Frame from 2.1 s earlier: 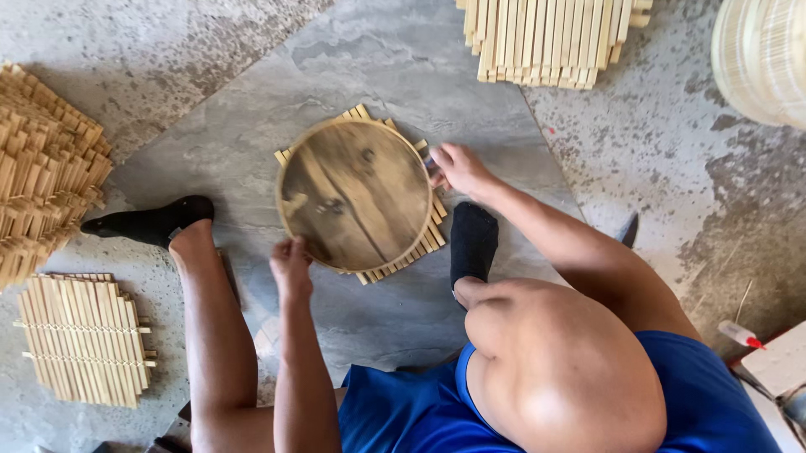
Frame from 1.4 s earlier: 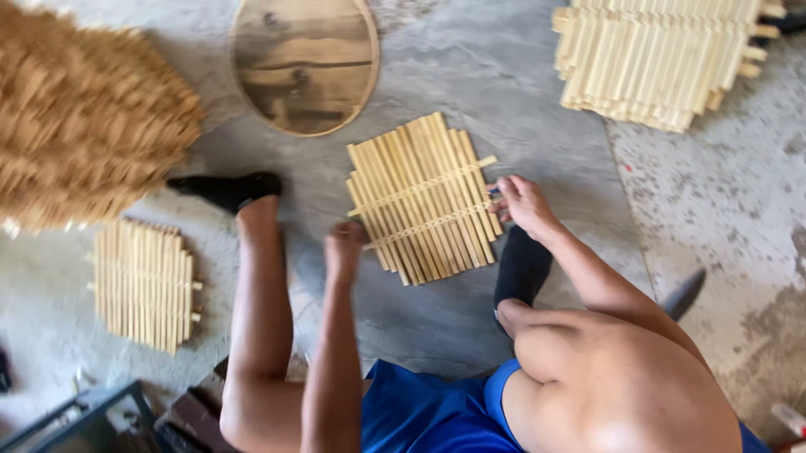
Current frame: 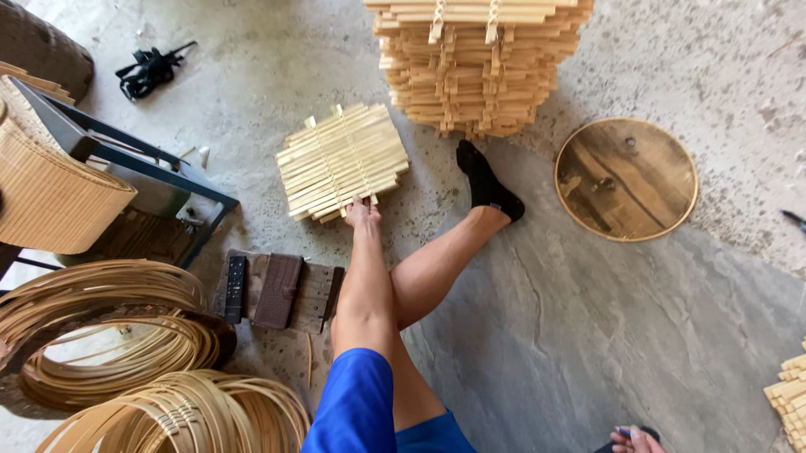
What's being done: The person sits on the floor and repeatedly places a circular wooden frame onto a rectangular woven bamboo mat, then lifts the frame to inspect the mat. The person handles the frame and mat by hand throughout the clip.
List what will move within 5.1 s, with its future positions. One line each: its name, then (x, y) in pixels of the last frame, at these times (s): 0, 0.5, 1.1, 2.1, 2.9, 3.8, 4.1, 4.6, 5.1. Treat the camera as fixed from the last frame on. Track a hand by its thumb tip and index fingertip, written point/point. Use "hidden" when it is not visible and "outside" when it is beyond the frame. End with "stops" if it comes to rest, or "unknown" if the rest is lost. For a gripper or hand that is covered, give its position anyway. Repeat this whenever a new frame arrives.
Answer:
round wooden disc with bamboo rim: (626, 180) (626, 180) (626, 180) (626, 180) (626, 180) (626, 180) (626, 180) (630, 176) (599, 243)
woven bamboo slat mat: (790, 396) (790, 396) (790, 396) (769, 349) (626, 291) (538, 311) (534, 320) (534, 335) (507, 326)
small marking pen: (622, 432) (617, 429) (612, 425) (632, 435) hidden (647, 377) (643, 385) (629, 390) (639, 392)
left hand: (351, 186)/(348, 185) (395, 179)/(394, 181) (752, 370)/(740, 365) (764, 381)/(754, 371) (803, 279)/(777, 290) (506, 306)/(509, 296) (511, 302)/(515, 295) (586, 221)/(588, 220) (521, 261)/(521, 263)
right hand: (627, 407)/(610, 409) (617, 413)/(602, 408) (618, 430)/(608, 422) (640, 440)/(627, 431) (638, 445)/(623, 434) (658, 380)/(647, 375) (654, 390)/(642, 385) (638, 396)/(623, 391) (651, 396)/(637, 389)

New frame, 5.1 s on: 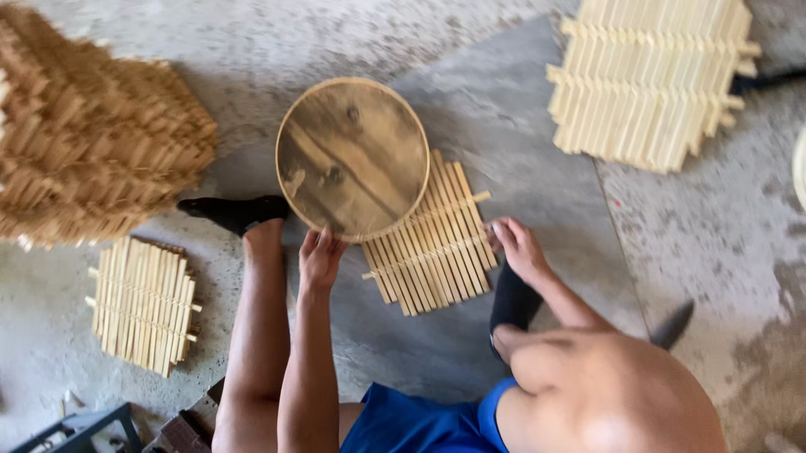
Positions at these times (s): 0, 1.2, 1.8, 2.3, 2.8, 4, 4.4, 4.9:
round wooden disc with bamboo rim: (353, 159) (432, 233) (429, 230) (430, 231) (422, 223) (420, 217) stops
woven bamboo slat mat: (426, 237) (442, 225) (437, 222) (434, 223) (421, 217) (427, 206) stops
small marking pen: (489, 228) (504, 234) (503, 225) (504, 225) hidden (521, 197) stops
left hand: (327, 228)/(329, 228) (375, 276)/(373, 272) (360, 267)/(359, 263) (362, 266)/(361, 263) (360, 259)/(362, 256) (362, 242)/(362, 239) stops
right hand: (496, 224)/(488, 226) (508, 232)/(504, 232) (512, 221)/(506, 225) (515, 223)/(509, 226) (514, 208)/(508, 211) (526, 195)/(522, 197) stops

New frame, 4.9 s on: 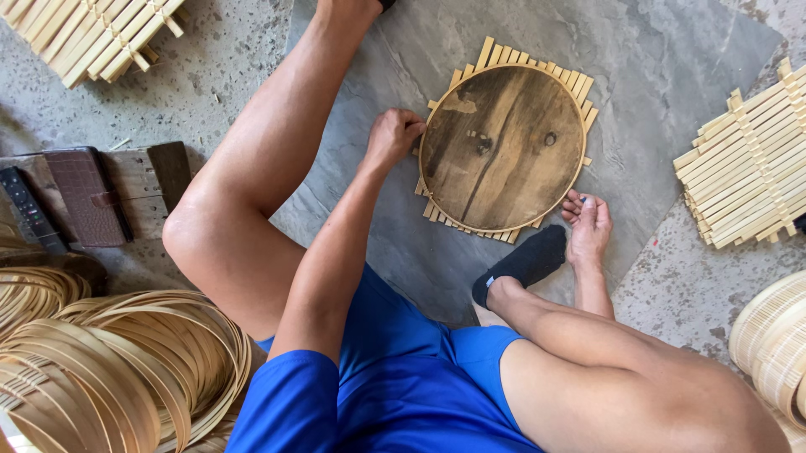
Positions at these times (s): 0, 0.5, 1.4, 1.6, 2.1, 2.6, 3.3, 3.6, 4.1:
round wooden disc with bamboo rim: (502, 148) (502, 149) (507, 151) (508, 153) (510, 151) (520, 151) (517, 146) (517, 144) (526, 141)
woven bamboo slat mat: (506, 142) (506, 142) (514, 145) (514, 147) (516, 144) (526, 147) (524, 143) (524, 141) (522, 137)
small marking pen: (583, 198) (583, 198) (585, 204) (585, 204) (583, 200) (587, 198) (591, 196) (592, 197) (603, 193)
left hand: (423, 128)/(421, 123) (424, 128)/(422, 123) (427, 129)/(423, 125) (426, 132)/(422, 128) (431, 132)/(425, 129) (435, 129)/(429, 128) (436, 122)/(431, 119) (434, 125)/(430, 122) (498, 163)/(505, 124)
right hand: (590, 198)/(581, 197) (592, 198)/(583, 196) (594, 207)/(582, 204) (593, 207)/(580, 204) (595, 202)/(581, 201) (594, 199)/(584, 197) (603, 196)/(590, 195) (603, 198)/(591, 197) (613, 197)/(601, 194)

